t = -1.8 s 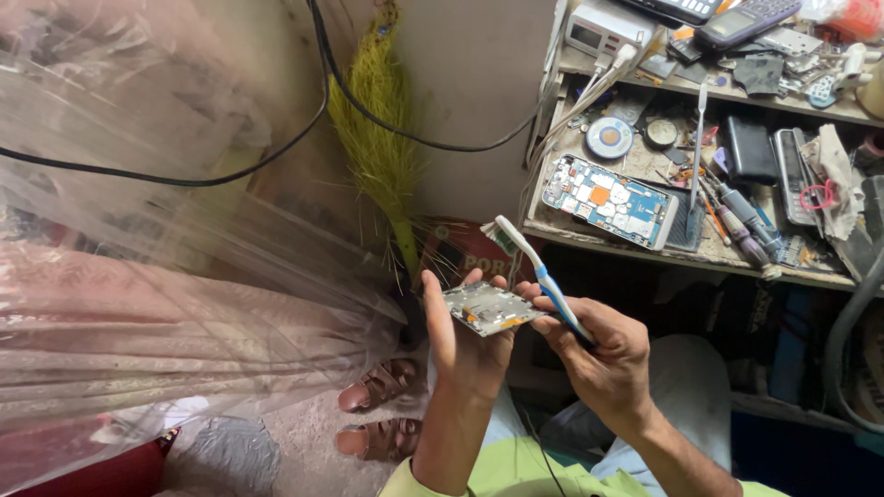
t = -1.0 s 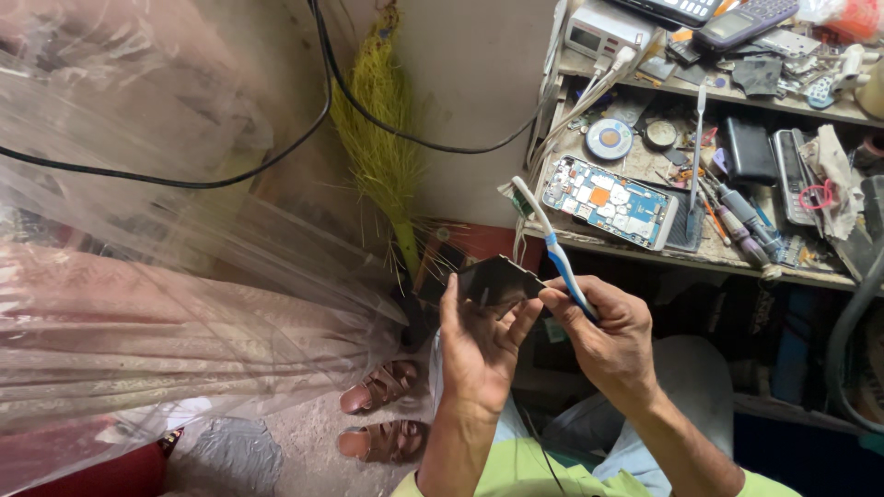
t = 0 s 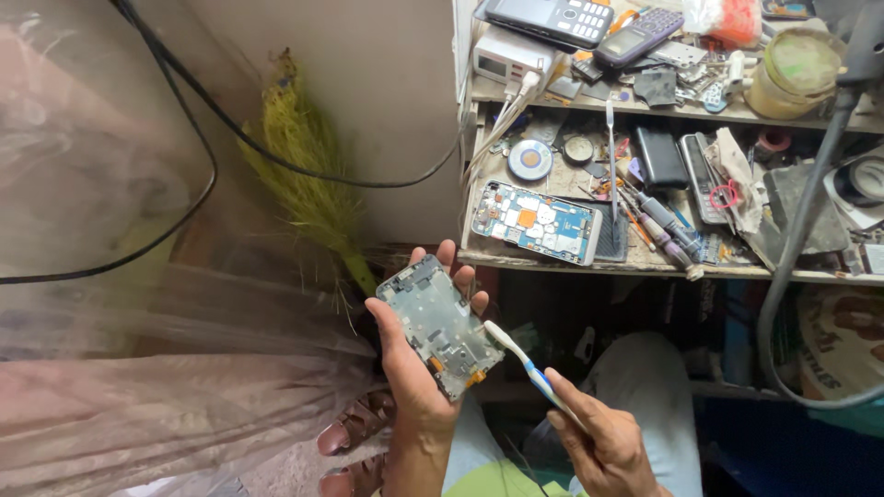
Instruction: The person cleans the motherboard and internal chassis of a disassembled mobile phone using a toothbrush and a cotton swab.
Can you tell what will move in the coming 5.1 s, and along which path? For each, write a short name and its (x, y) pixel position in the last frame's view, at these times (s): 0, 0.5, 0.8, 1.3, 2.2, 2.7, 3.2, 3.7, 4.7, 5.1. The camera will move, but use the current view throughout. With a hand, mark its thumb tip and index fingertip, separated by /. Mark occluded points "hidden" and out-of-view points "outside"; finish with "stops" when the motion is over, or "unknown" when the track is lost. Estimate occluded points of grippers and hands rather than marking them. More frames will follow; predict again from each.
phone screen with metal chassis: (439, 326) (444, 322) (433, 318) (414, 320) (414, 319) (448, 332) (445, 338) stops
blue and white toothbrush: (537, 378) (524, 361) (534, 369) (559, 381) (507, 408) (496, 333) (470, 338) (499, 328) (472, 362) (464, 338)
left hand: (365, 301)/(419, 249) (370, 298)/(422, 242) (361, 297)/(412, 241) (337, 303)/(385, 243) (334, 310)/(378, 245) (377, 343)/(407, 255) stops
right hand: (553, 418)/(555, 374) (544, 400)/(542, 356) (554, 403)/(548, 360) (571, 416)/(568, 376) (542, 426)/(532, 386) (516, 379)/(503, 334) (501, 380)/(487, 340) (519, 376)/(509, 334) (501, 390)/(486, 352) (499, 382)/(486, 343)

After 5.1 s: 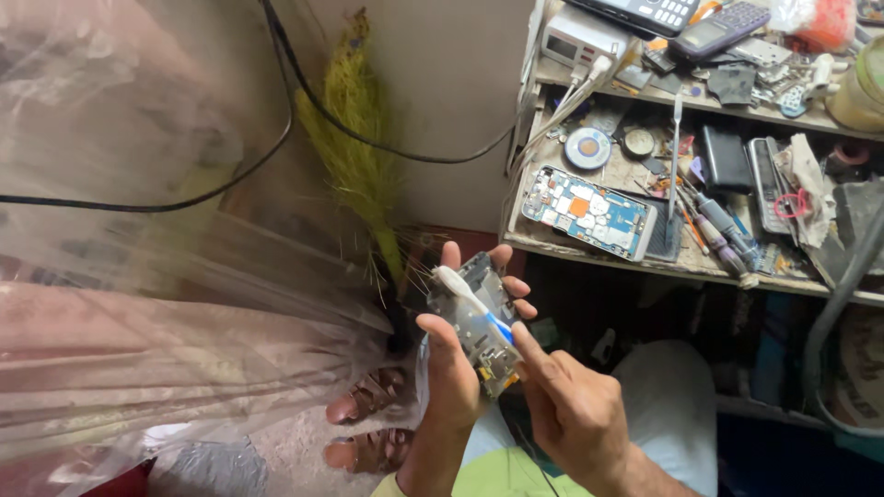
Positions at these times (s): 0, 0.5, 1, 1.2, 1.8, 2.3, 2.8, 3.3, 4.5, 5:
phone screen with metal chassis: (482, 323) (459, 311) (444, 303) (457, 309) (463, 321) (512, 368) (529, 388) (518, 380) (511, 373) (527, 371)
blue and white toothbrush: (500, 326) (516, 379) (521, 401) (513, 356) (537, 360) (639, 373) (587, 391) (548, 383) (552, 381) (578, 379)
left hand: (418, 325)/(452, 242) (378, 293)/(426, 227) (363, 286)/(402, 222) (375, 287)/(416, 224) (388, 297)/(431, 237) (448, 319)/(500, 279) (478, 342)/(518, 306) (474, 344)/(504, 300) (462, 340)/(492, 287) (477, 337)/(510, 285)
right hand: (530, 374)/(524, 333) (546, 411)/(532, 366) (544, 429)/(535, 386) (542, 398)/(531, 354) (562, 398)/(561, 358) (643, 416)/(646, 381) (604, 429)/(602, 384) (585, 419)/(571, 372) (566, 423)/(565, 375) (587, 423)/(592, 378)

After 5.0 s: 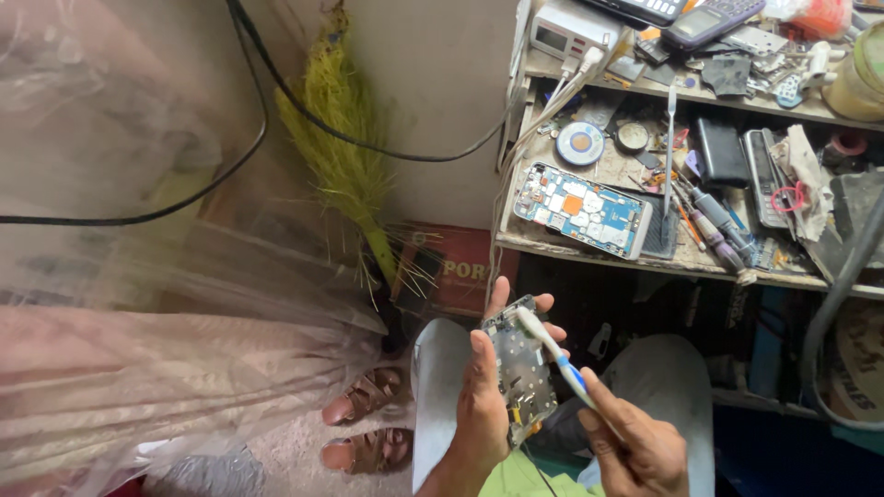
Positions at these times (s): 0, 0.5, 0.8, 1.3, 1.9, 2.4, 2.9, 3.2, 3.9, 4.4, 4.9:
phone screen with metal chassis: (521, 370) (524, 374) (517, 375) (518, 375) (537, 380) (531, 382) (526, 392) (526, 389) (541, 415) (550, 434) (541, 431)
blue and white toothbrush: (572, 374) (550, 378) (550, 376) (551, 372) (608, 367) (558, 393) (756, 333) (748, 338) (629, 370) (659, 370) (664, 351)
left hand: (470, 338)/(502, 282) (475, 342)/(503, 286) (470, 342)/(500, 284) (466, 341)/(496, 284) (483, 319)/(530, 281) (477, 331)/(519, 289) (479, 323)/(533, 304) (481, 322)/(533, 303) (512, 338)/(570, 323) (539, 344)/(602, 350) (538, 341)/(602, 387)
right hand: (582, 418)/(586, 373) (569, 418)/(568, 372) (568, 419)/(565, 372) (567, 418)/(566, 371) (624, 414)/(623, 368) (591, 432)/(585, 379) (748, 378)/(754, 352) (743, 382)/(761, 348) (676, 401)/(655, 355) (716, 381)/(690, 345) (706, 370)/(678, 336)

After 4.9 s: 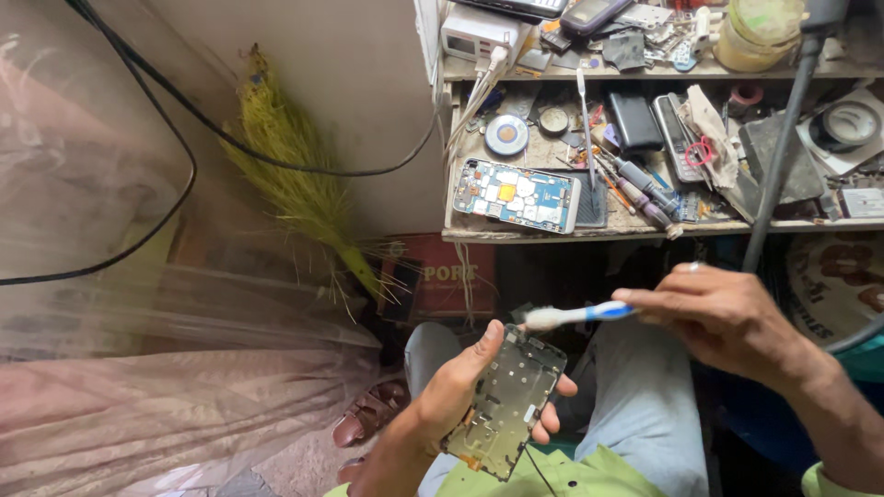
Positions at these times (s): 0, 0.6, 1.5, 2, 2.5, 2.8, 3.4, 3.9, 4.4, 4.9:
phone screen with metal chassis: (506, 402) (504, 400) (503, 401) (526, 381) (531, 381) (531, 384) (527, 339) (540, 349) (534, 310) (538, 319)
blue and white toothbrush: (608, 311) (601, 320) (614, 305) (614, 293) (598, 292) (588, 306) (585, 381) (623, 352) (652, 295) (594, 312)
left hand: (491, 320)/(559, 353) (490, 318)/(557, 336) (489, 321)/(553, 339) (471, 321)/(525, 292) (477, 324)/(532, 294) (475, 327)/(526, 295) (545, 326)/(500, 279) (531, 314)/(520, 291) (522, 280)/(518, 263) (527, 290)/(527, 273)
right hand: (649, 322)/(616, 295) (642, 322)/(612, 296) (646, 310)/(618, 291) (657, 308)/(625, 273) (641, 307)/(601, 279) (644, 302)/(606, 275) (559, 426)/(569, 395) (569, 389)/(565, 376) (636, 318)/(633, 284) (616, 323)/(607, 274)

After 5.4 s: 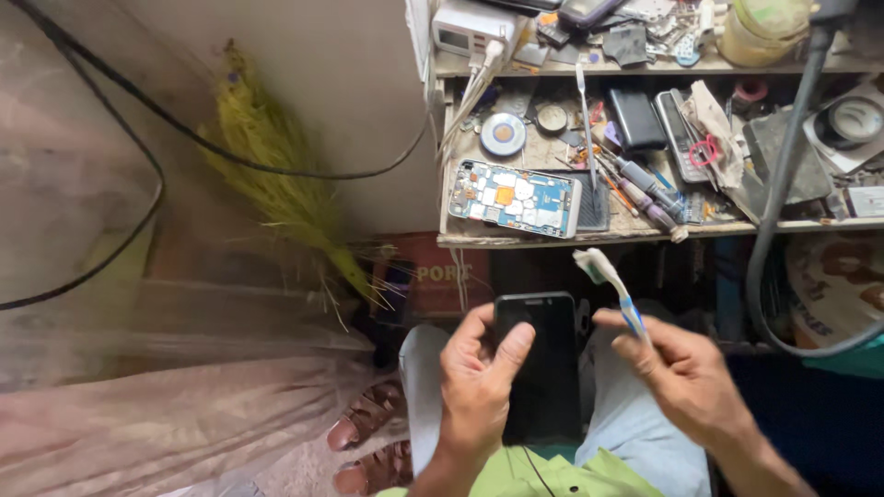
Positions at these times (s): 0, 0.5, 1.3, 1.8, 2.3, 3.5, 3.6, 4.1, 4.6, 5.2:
phone screen with metal chassis: (539, 367) (542, 392) (524, 384) (507, 385) (501, 395) (505, 401) (500, 399) (494, 397) (500, 394) (499, 387)
blue and white toothbrush: (631, 315) (610, 324) (627, 305) (574, 346) (565, 351) (574, 342) (565, 351) (555, 354) (559, 348) (605, 328)
left hand: (526, 330)/(526, 312) (527, 350)/(526, 336) (522, 337)/(541, 308) (485, 324)/(533, 290) (479, 335)/(527, 299) (476, 340)/(527, 303) (474, 340)/(525, 302) (470, 338)/(521, 301) (471, 336)/(521, 296) (468, 324)/(520, 289)
right hand: (623, 340)/(608, 318) (583, 360)/(574, 360) (611, 344)/(595, 325) (601, 368)/(576, 318) (598, 375)/(567, 326) (601, 374)/(571, 323) (600, 374)/(570, 323) (598, 375)/(564, 325) (591, 370)/(565, 322) (630, 354)/(601, 302)

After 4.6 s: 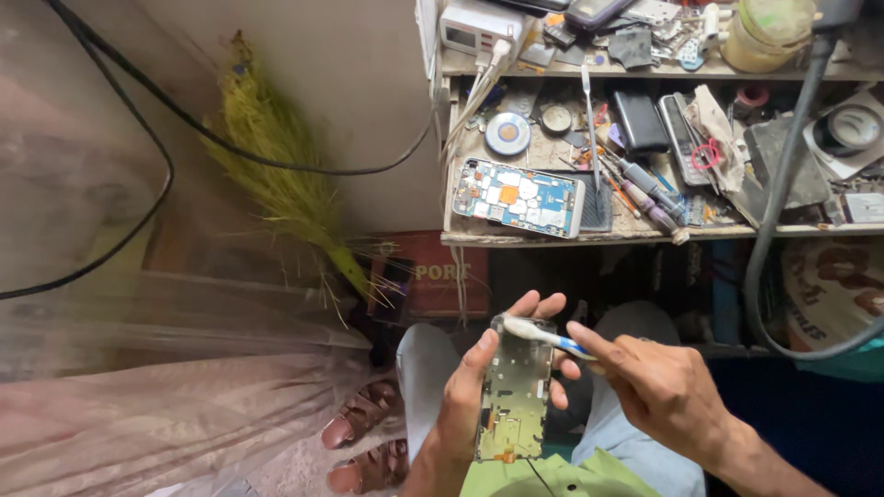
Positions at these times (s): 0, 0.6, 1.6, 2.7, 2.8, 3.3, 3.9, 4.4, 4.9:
phone screen with metal chassis: (517, 389) (516, 382) (534, 349) (547, 365) (551, 371) (546, 373) (542, 374) (521, 309) (515, 298)
blue and white toothbrush: (573, 347) (619, 327) (633, 285) (645, 294) (638, 295) (624, 308) (631, 321) (800, 116) (767, 126)
left hand: (489, 332)/(537, 294) (486, 321)/(536, 288) (504, 288)/(559, 260) (531, 298)/(592, 300) (539, 304)/(601, 314) (546, 310)/(602, 354) (540, 309)/(601, 349) (481, 249)/(557, 252) (472, 242)/(545, 241)
right hand: (605, 369)/(580, 320) (643, 353)/(616, 301) (656, 310)/(624, 265) (633, 325)/(620, 306) (618, 331)/(608, 325) (630, 340)/(614, 328) (666, 339)/(643, 300) (784, 168)/(791, 149) (719, 182)/(725, 166)

